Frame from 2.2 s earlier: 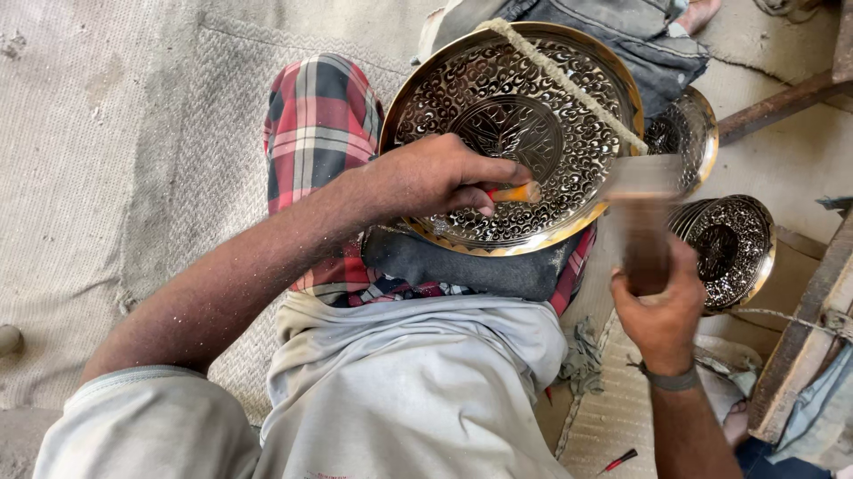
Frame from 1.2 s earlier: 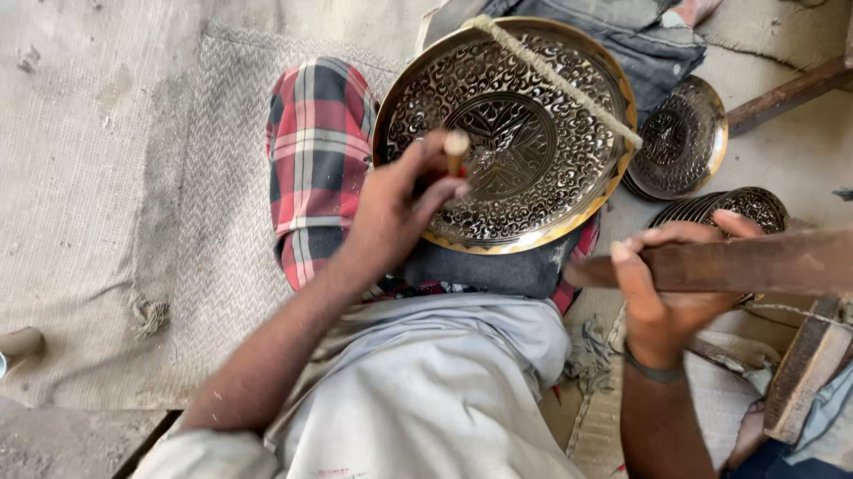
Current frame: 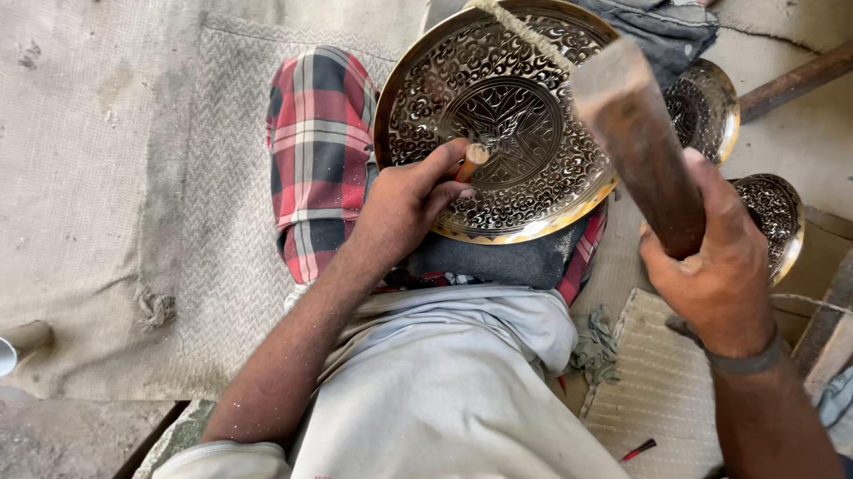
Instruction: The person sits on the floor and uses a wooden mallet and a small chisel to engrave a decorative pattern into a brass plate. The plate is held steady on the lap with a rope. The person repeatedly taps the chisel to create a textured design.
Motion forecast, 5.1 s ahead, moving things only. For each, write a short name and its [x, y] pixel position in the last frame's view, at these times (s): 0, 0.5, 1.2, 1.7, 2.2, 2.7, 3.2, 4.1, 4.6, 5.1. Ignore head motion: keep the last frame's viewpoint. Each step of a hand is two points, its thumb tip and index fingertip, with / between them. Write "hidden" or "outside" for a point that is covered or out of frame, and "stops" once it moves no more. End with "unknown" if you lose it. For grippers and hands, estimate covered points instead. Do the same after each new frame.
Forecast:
wooden mallet stick: [650, 160] [614, 185] [589, 156] [578, 154] [590, 143] [575, 162] [603, 160] [604, 265] [662, 278] [622, 266]
small orange-handled chisel: [468, 166] [472, 170] [439, 175] [441, 174] [444, 173] [447, 179] [428, 162] [526, 211] [524, 214] [521, 217]
left hand: [467, 189]/[468, 143] [469, 190]/[473, 142] [453, 195]/[432, 158] [456, 194]/[436, 156] [458, 192]/[441, 156] [461, 194]/[442, 159] [448, 175]/[424, 144] [512, 231]/[551, 193] [512, 229]/[552, 197] [508, 231]/[553, 201]
right hand: [644, 228]/[697, 153] [662, 235]/[662, 170] [623, 220]/[643, 157] [683, 176]/[598, 114] [652, 212]/[637, 104] [660, 222]/[614, 129] [674, 233]/[685, 152] [614, 299]/[647, 267] [607, 304]/[638, 277] [600, 304]/[633, 273]

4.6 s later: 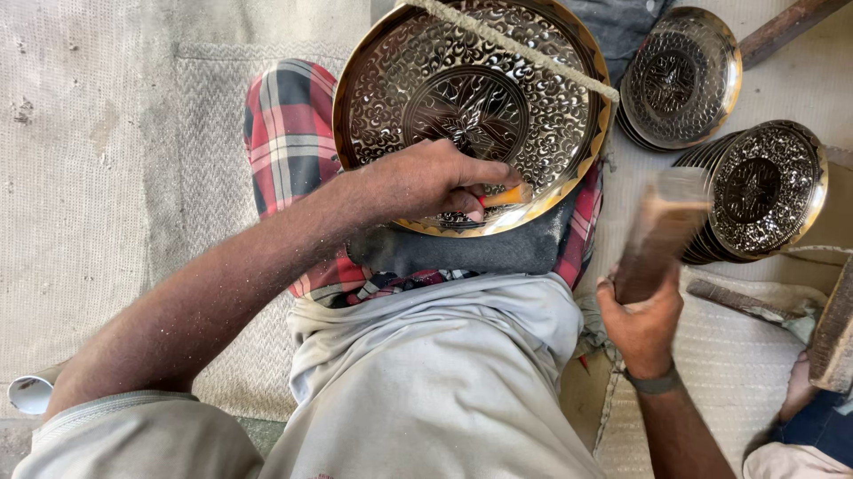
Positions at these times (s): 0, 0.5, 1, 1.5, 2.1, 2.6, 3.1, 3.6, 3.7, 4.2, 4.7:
wooden mallet stick: [656, 246] [614, 238] [715, 256] [653, 238] [588, 159] [592, 144] [586, 151] [657, 80] [587, 133] [650, 60] [583, 151]
small orange-handled chisel: [496, 200] [493, 204] [491, 205] [470, 134] [443, 159] [447, 161] [448, 167] [442, 156] [448, 158] [431, 166] [438, 173]
left hand: [485, 217]/[522, 179] [482, 220]/[523, 182] [479, 226]/[519, 190] [473, 172]/[478, 114] [456, 180]/[436, 139] [452, 177]/[439, 135] [453, 177]/[443, 134] [457, 174]/[435, 132] [460, 180]/[440, 137] [448, 182]/[426, 149] [451, 184]/[429, 146]
right hand: [603, 280]/[631, 248] [597, 280]/[625, 245] [609, 282]/[641, 262] [589, 280]/[624, 258] [634, 186]/[633, 130] [685, 169]/[651, 100] [672, 186]/[648, 100] [661, 173]/[671, 72] [654, 170]/[672, 74] [617, 169]/[635, 70] [670, 186]/[635, 103]

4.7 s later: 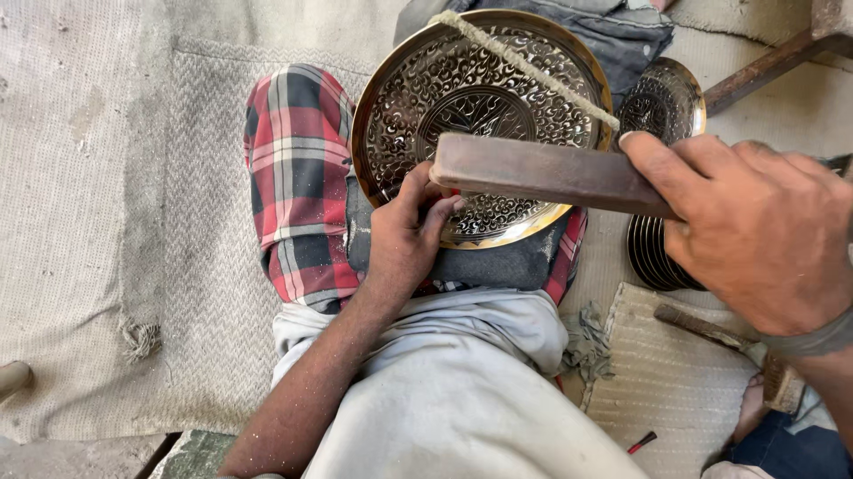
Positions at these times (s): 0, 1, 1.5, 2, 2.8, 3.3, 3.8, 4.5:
wooden mallet stick: [586, 177] [596, 172] [609, 201] [651, 199] [656, 214] [631, 235] [610, 246] [630, 220]
small orange-handled chisel: [444, 188] [446, 187] [494, 197] [495, 193] [501, 194] [507, 194] [496, 183] [488, 195]
left hand: [455, 200]/[437, 161] [455, 203]/[440, 168] [486, 222]/[505, 175] [491, 219]/[506, 169] [495, 219]/[516, 172] [495, 219]/[516, 167] [495, 209]/[501, 161] [488, 218]/[489, 170]
right hand: [663, 215]/[638, 138] [642, 207]/[644, 141] [606, 259]/[639, 210] [637, 259]/[662, 205] [635, 271]/[664, 222] [643, 276]/[668, 237] [599, 296]/[627, 244] [656, 257]/[680, 182]

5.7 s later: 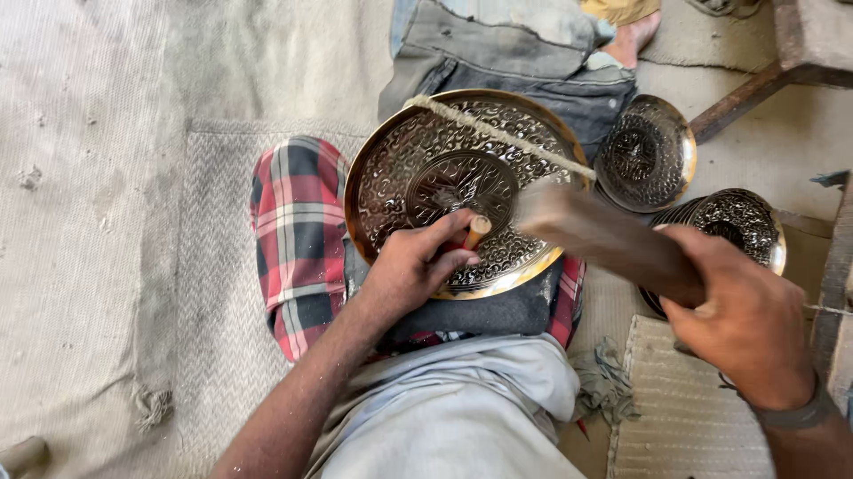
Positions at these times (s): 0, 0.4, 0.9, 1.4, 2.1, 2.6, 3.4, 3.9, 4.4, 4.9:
wooden mallet stick: [624, 249] [583, 239] [638, 126] [611, 242] [669, 247] [587, 264] [609, 255] [583, 247] [575, 248] [594, 239]
small orange-handled chisel: [473, 236] [475, 225] [420, 225] [482, 233] [485, 231] [484, 233] [482, 230] stops
left hand: [473, 256]/[471, 209] [476, 251]/[480, 207] [438, 242]/[415, 204] [475, 257]/[497, 213] [478, 252]/[499, 209] [475, 254]/[494, 213] [477, 247]/[495, 201] stops
right hand: [655, 286]/[661, 245] [614, 305]/[630, 248] [576, 197]/[629, 153] [584, 292]/[621, 251] [608, 295]/[630, 261] [610, 310]/[634, 262] [613, 306]/[642, 259] [613, 293]/[635, 244] [603, 293]/[624, 244] [614, 282]/[633, 250]

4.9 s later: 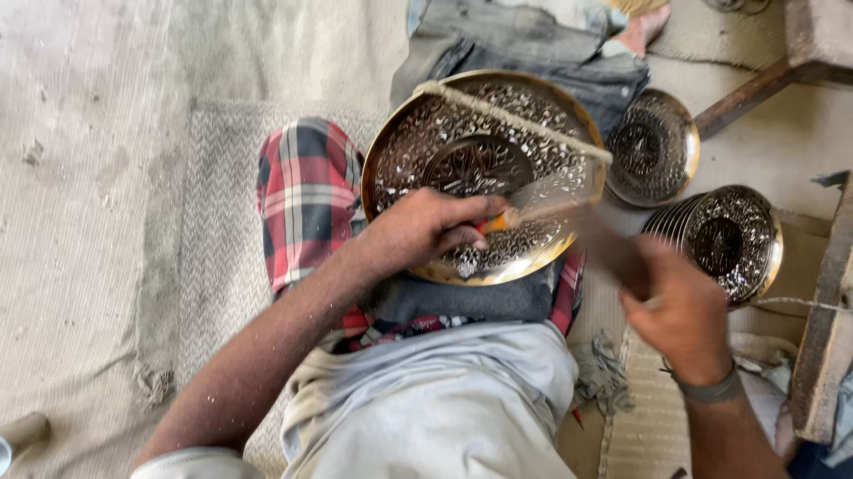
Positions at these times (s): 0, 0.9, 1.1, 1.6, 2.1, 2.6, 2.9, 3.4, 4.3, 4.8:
wooden mallet stick: [602, 239] [620, 265] [620, 257] [603, 236] [597, 253] [618, 237] [614, 238] [622, 243] [637, 249] [638, 235]
small orange-handled chisel: [492, 225] [492, 227] [480, 208] [477, 215] [479, 216] [481, 222] stops
left hand: [483, 248]/[504, 205] [481, 241]/[511, 203] [473, 225]/[487, 183] [475, 238]/[486, 197] [473, 240]/[488, 197] [474, 240]/[498, 197] [468, 237]/[499, 201] [471, 243]/[500, 201] [465, 243]/[496, 209] [465, 249]/[491, 202]
right hand: [621, 282]/[641, 252] [614, 313]/[644, 262] [607, 307]/[640, 261] [627, 266]/[646, 224] [624, 298]/[643, 245] [602, 282]/[622, 260] [606, 290]/[621, 250] [598, 290]/[626, 252] [596, 306]/[622, 258] [587, 294]/[616, 249]

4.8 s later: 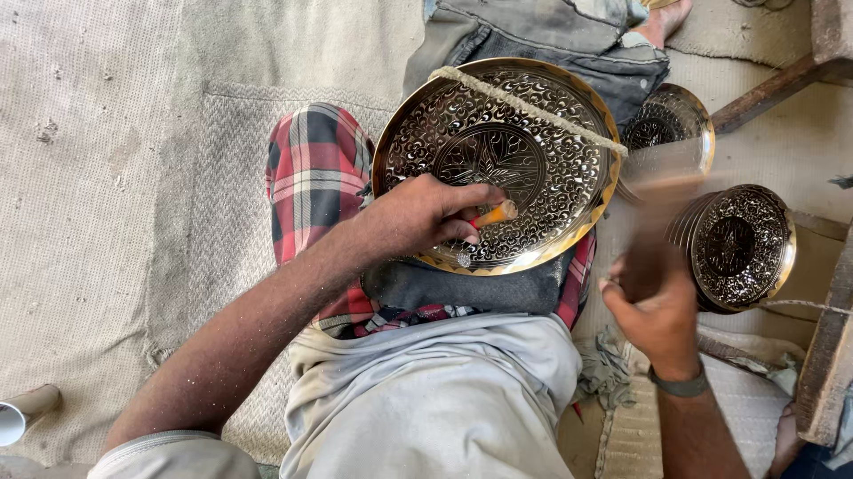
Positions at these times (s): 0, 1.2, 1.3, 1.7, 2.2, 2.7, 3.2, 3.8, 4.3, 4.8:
wooden mallet stick: [653, 233] [609, 256] [603, 254] [642, 241] [595, 241] [637, 238] [603, 245] [718, 288] [652, 194] [611, 238]
right hand: [598, 291]/[630, 246] [591, 295]/[618, 263] [593, 300]/[614, 264] [601, 292]/[634, 258] [597, 288]/[621, 249] [603, 300]/[622, 253] [598, 295]/[627, 252] [609, 265]/[685, 232] [622, 260]/[687, 185] [636, 282]/[660, 216]

